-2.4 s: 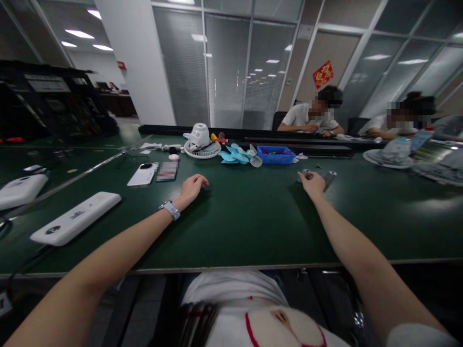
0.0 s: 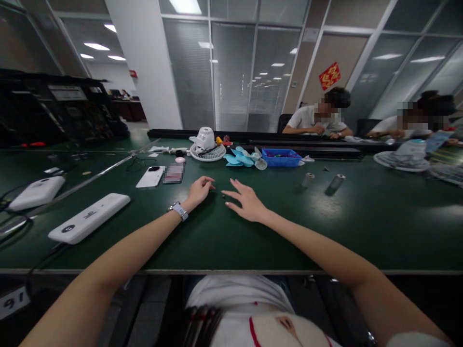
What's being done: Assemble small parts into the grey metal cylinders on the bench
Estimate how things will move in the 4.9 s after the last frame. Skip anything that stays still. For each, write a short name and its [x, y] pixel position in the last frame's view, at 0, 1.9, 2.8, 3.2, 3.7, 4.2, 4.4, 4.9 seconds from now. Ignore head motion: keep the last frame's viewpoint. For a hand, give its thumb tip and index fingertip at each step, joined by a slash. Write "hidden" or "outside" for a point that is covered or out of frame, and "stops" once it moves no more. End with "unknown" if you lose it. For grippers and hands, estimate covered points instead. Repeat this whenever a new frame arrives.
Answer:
grey metal cylinder: [308, 179] [308, 179] [310, 177] [310, 178] [297, 175] [242, 192] [242, 193] [240, 195]
left hand: [210, 182]/[213, 181] [211, 183]/[214, 182] [211, 184]/[214, 183] [211, 184]/[214, 183] [221, 185]/[222, 183] [237, 190]/[237, 186] [239, 191]/[237, 184] [238, 189]/[229, 180]
right hand: [228, 203]/[223, 191] [313, 171]/[313, 169] [306, 174]/[310, 175] [303, 178]/[313, 174] [287, 175]/[293, 176] [233, 198]/[236, 193] [233, 199]/[236, 195] [231, 202]/[234, 195]

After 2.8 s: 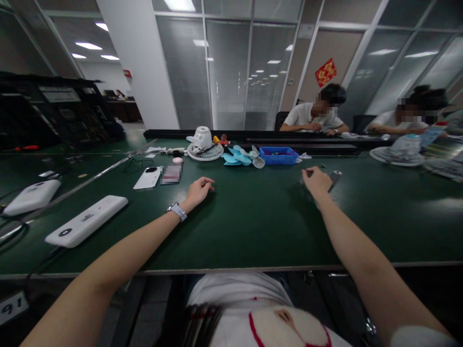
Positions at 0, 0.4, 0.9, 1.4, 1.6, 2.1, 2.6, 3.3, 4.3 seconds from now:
grey metal cylinder: [308, 173] [308, 175] [295, 172] [241, 190] [241, 192] [238, 193] [237, 193] [306, 176] [302, 177]
left hand: [210, 184]/[213, 182] [210, 184]/[213, 182] [220, 184]/[221, 182] [235, 189]/[236, 185] [237, 190]/[235, 183] [237, 188]/[227, 179] [224, 191]/[216, 184] [211, 185]/[209, 183] [210, 185]/[210, 185]
right hand: [304, 171]/[308, 172] [301, 175]/[311, 171] [285, 173]/[291, 174] [232, 197]/[235, 192] [232, 198]/[235, 194] [230, 201]/[233, 194] [230, 201]/[233, 194] [299, 175]/[306, 176] [231, 201]/[222, 201]

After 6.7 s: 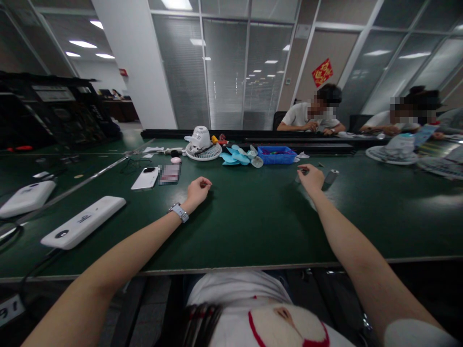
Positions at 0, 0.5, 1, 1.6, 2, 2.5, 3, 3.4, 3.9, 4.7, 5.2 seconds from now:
grey metal cylinder: [300, 176] [300, 176] [300, 176] [304, 175] [253, 182] [238, 191] [236, 191] [237, 191] [301, 173] [298, 175] [298, 175]
small dark metal part: hidden hidden hidden hidden hidden hidden [233, 179] [226, 195] [225, 195] hidden hidden
left hand: [209, 186]/[210, 185] [209, 186]/[210, 185] [209, 186]/[210, 186] [211, 186]/[211, 184] [227, 186]/[227, 181] [232, 187]/[234, 186] [230, 180]/[231, 180] [226, 193]/[228, 194] [202, 178]/[205, 177] [205, 181]/[209, 180] [206, 181]/[209, 181]
right hand: [300, 171]/[299, 167] [299, 171]/[298, 168] [299, 171]/[298, 169] [296, 173]/[305, 172] [244, 184]/[248, 178] [229, 197]/[232, 189] [228, 197]/[231, 188] [231, 195]/[233, 186] [294, 173]/[301, 170] [230, 196]/[224, 195] [299, 167]/[298, 165]

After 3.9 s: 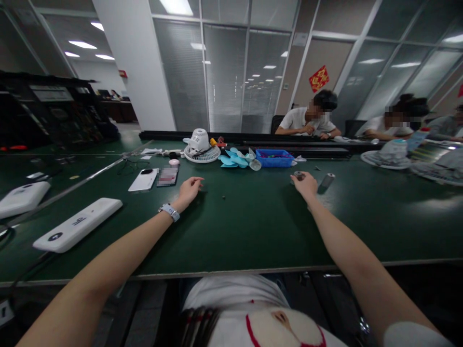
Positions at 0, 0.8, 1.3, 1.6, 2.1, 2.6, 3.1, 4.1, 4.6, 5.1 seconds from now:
grey metal cylinder: [299, 176] [295, 178] [295, 178] [295, 178] [295, 178] [295, 178] [295, 177] [298, 178] [256, 179] [234, 193]
left hand: [200, 181]/[204, 180] [204, 183]/[207, 183] [204, 183]/[208, 183] [204, 183]/[208, 183] [205, 183]/[208, 183] [205, 183]/[209, 184] [205, 184]/[209, 184] [207, 185]/[210, 185] [218, 184]/[219, 181] [229, 187]/[231, 187]
right hand: [292, 176]/[298, 174] [229, 199]/[222, 197] [297, 170]/[296, 168] [298, 169]/[297, 167] [298, 169]/[298, 168] [298, 172]/[298, 169] [294, 174]/[296, 169] [291, 177]/[298, 178] [250, 180]/[253, 180] [224, 197]/[226, 193]

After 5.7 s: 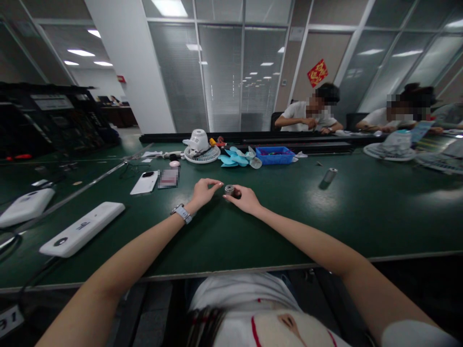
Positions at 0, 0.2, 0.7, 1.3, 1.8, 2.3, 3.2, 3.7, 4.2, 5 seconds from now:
grey metal cylinder: [231, 191] [236, 189] [301, 175] stops
small dark metal part: [222, 184] [224, 194] [223, 194] hidden hidden hidden hidden hidden hidden hidden
left hand: [222, 185]/[222, 185] [223, 192]/[224, 193] [202, 182]/[208, 180] [204, 184]/[210, 183] stops
right hand: [224, 197]/[226, 191] [230, 193]/[232, 188] [295, 174]/[302, 172] [223, 200]/[216, 199] [300, 166]/[297, 163] [302, 167]/[298, 164] [298, 168]/[300, 167] [297, 169]/[301, 170] [298, 168]/[301, 168] [295, 173]/[302, 172]

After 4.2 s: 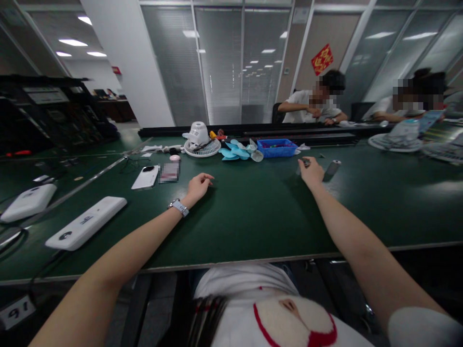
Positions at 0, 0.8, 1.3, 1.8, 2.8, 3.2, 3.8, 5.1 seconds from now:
grey metal cylinder: [305, 165] [303, 167] [302, 167] [250, 173] [236, 185] [299, 165] stops
left hand: [208, 180]/[212, 178] [207, 180]/[212, 179] [208, 180]/[212, 179] [225, 179]/[227, 176] [225, 187]/[223, 179] [209, 174]/[208, 173] [209, 176]/[209, 176] [210, 178]/[210, 177]
right hand: [300, 161]/[303, 160] [297, 166]/[305, 164] [297, 167]/[303, 166] [245, 176]/[249, 172] [228, 190]/[233, 183] [291, 163]/[298, 162] [226, 194]/[218, 188] [304, 159]/[300, 156]

